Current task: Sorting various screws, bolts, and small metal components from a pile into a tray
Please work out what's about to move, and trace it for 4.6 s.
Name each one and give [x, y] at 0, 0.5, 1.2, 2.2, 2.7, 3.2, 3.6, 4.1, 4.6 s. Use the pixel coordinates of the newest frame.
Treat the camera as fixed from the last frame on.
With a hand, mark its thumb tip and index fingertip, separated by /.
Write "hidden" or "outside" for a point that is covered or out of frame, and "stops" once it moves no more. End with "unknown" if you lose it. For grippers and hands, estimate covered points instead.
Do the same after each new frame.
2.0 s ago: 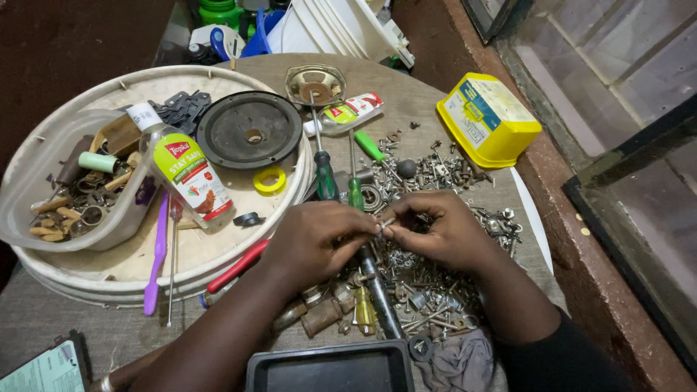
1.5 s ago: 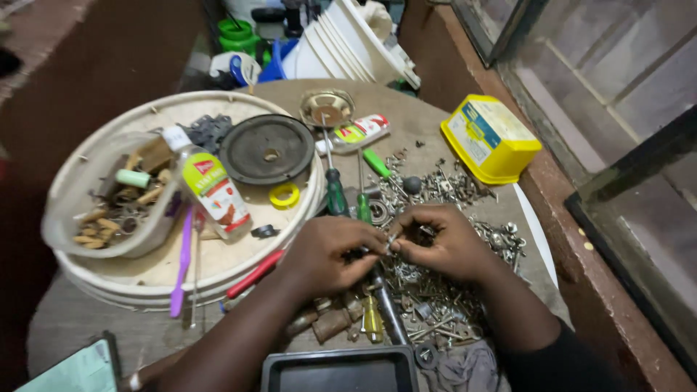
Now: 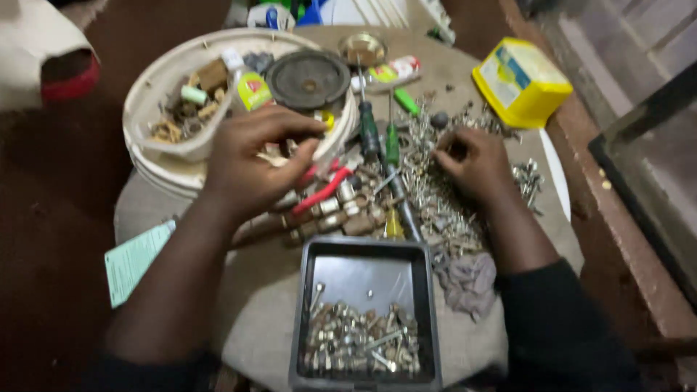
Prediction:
short silver bolt: hidden [277, 217] [291, 232] [289, 232] [290, 232] [289, 234] [289, 234] [290, 227] [338, 161]
left hand: [316, 140]/[325, 128] [275, 238]/[282, 227] [284, 245]/[292, 240] [279, 243]/[286, 237] [280, 249]/[286, 242] [277, 251]/[284, 244] [278, 250]/[285, 244] [278, 244]/[285, 240] [329, 160]/[339, 152]
right hand: [436, 154]/[442, 147] [384, 204]/[389, 189] [336, 237]/[331, 228] [382, 202]/[379, 191] [376, 210]/[380, 202] [388, 201]/[380, 189] [371, 211]/[365, 202] [377, 209]/[367, 196] [378, 199]/[374, 188]

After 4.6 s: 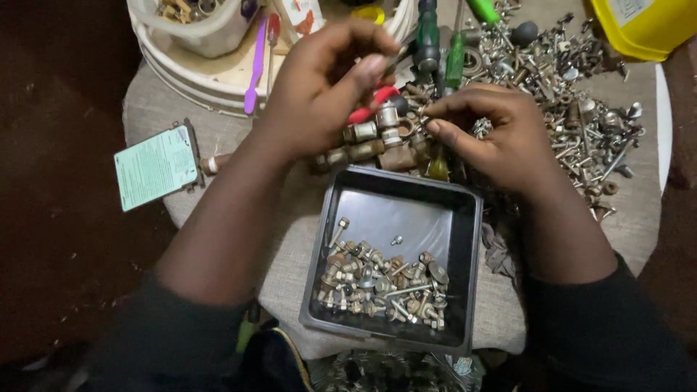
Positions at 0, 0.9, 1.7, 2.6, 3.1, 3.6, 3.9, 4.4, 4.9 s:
short silver bolt: [390, 63] hidden [419, 64] [423, 71] [423, 68] [422, 68] [426, 69] [429, 74] [432, 79]
left hand: [378, 59]/[393, 49] [410, 75]/[419, 62] [407, 70]/[419, 63] [415, 69]/[426, 62] [412, 71]/[424, 68] [411, 73]/[420, 68] [416, 72]/[426, 67] [414, 82]/[427, 77] [419, 79]/[432, 75]
right hand: [429, 127]/[427, 113] [489, 95]/[484, 70] [517, 67]/[519, 51] [481, 100]/[479, 80] [479, 124]/[477, 96] [497, 95]/[496, 85] [518, 60]/[513, 52] [525, 65]/[530, 51] [498, 133]/[493, 126]

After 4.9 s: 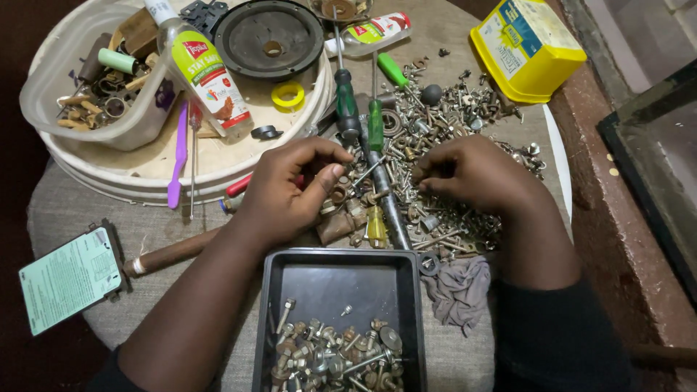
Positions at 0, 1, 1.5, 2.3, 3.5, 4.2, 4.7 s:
left hand: [338, 160]/[349, 155] [340, 171]/[349, 163] [342, 173]/[351, 165] stops
right hand: [424, 190]/[419, 183] [472, 142]/[480, 128] [438, 171]/[455, 133] [441, 148]/[442, 131] [506, 106]/[507, 89] [504, 112]/[504, 101] [507, 115]/[503, 109]

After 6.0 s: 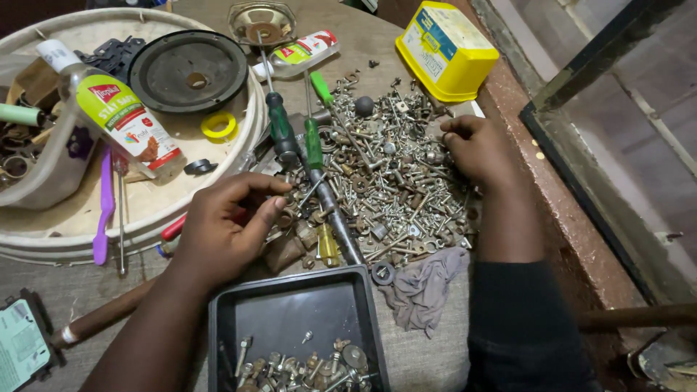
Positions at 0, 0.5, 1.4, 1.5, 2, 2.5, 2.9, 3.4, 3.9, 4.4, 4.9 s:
small hex nut: hidden hidden [408, 143] [407, 135] [395, 128] [308, 170] [301, 189] [368, 155] hidden hidden hidden
left hand: [281, 202]/[290, 192] [283, 201]/[289, 191] [282, 201]/[290, 190] [281, 200]/[292, 190] [275, 193]/[281, 181] [275, 197]/[283, 184] [281, 202]/[289, 188] stops
right hand: [447, 143]/[445, 135] [414, 162]/[411, 139] [410, 148]/[406, 137] [412, 142]/[407, 130] [395, 137]/[396, 110] [315, 181]/[317, 160] [307, 198]/[305, 173] [369, 155]/[366, 130] [477, 130]/[481, 120] [484, 163]/[485, 152] [473, 223]/[475, 209]

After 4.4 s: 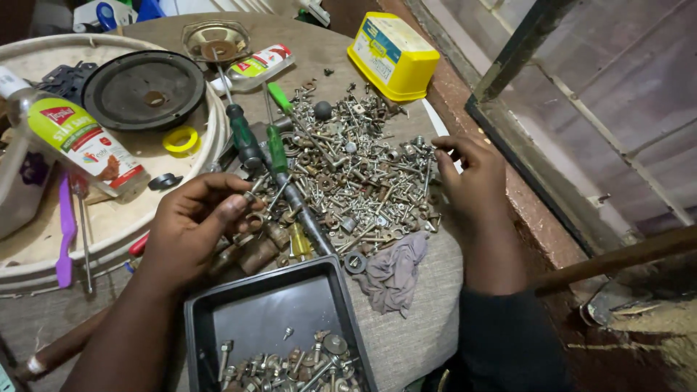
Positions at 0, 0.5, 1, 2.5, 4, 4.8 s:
right hand: [435, 152]/[434, 142] [433, 208]/[434, 195] [436, 194]/[430, 177] [380, 244]/[383, 222] [391, 203]/[394, 186] [397, 190]/[397, 177]

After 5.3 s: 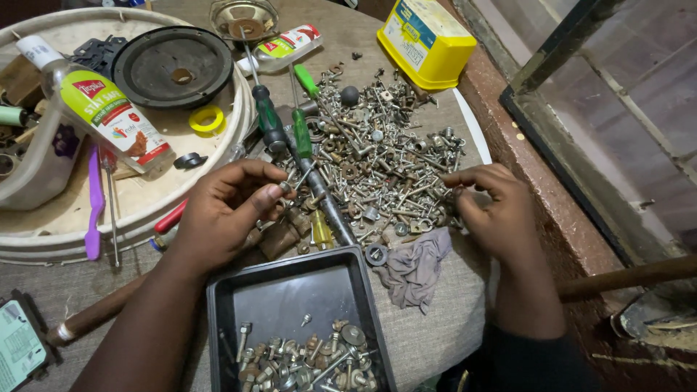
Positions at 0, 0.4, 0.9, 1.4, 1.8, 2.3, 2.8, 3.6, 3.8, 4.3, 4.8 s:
right hand: [462, 192]/[448, 183] [446, 214]/[440, 205] [440, 223]/[438, 213] [452, 228]/[449, 214] [445, 234]/[448, 212] [457, 259]/[460, 210] [467, 223]/[465, 203] [437, 208]/[432, 198] [411, 211]/[404, 204] [356, 234]/[352, 210] [382, 173]/[390, 163]

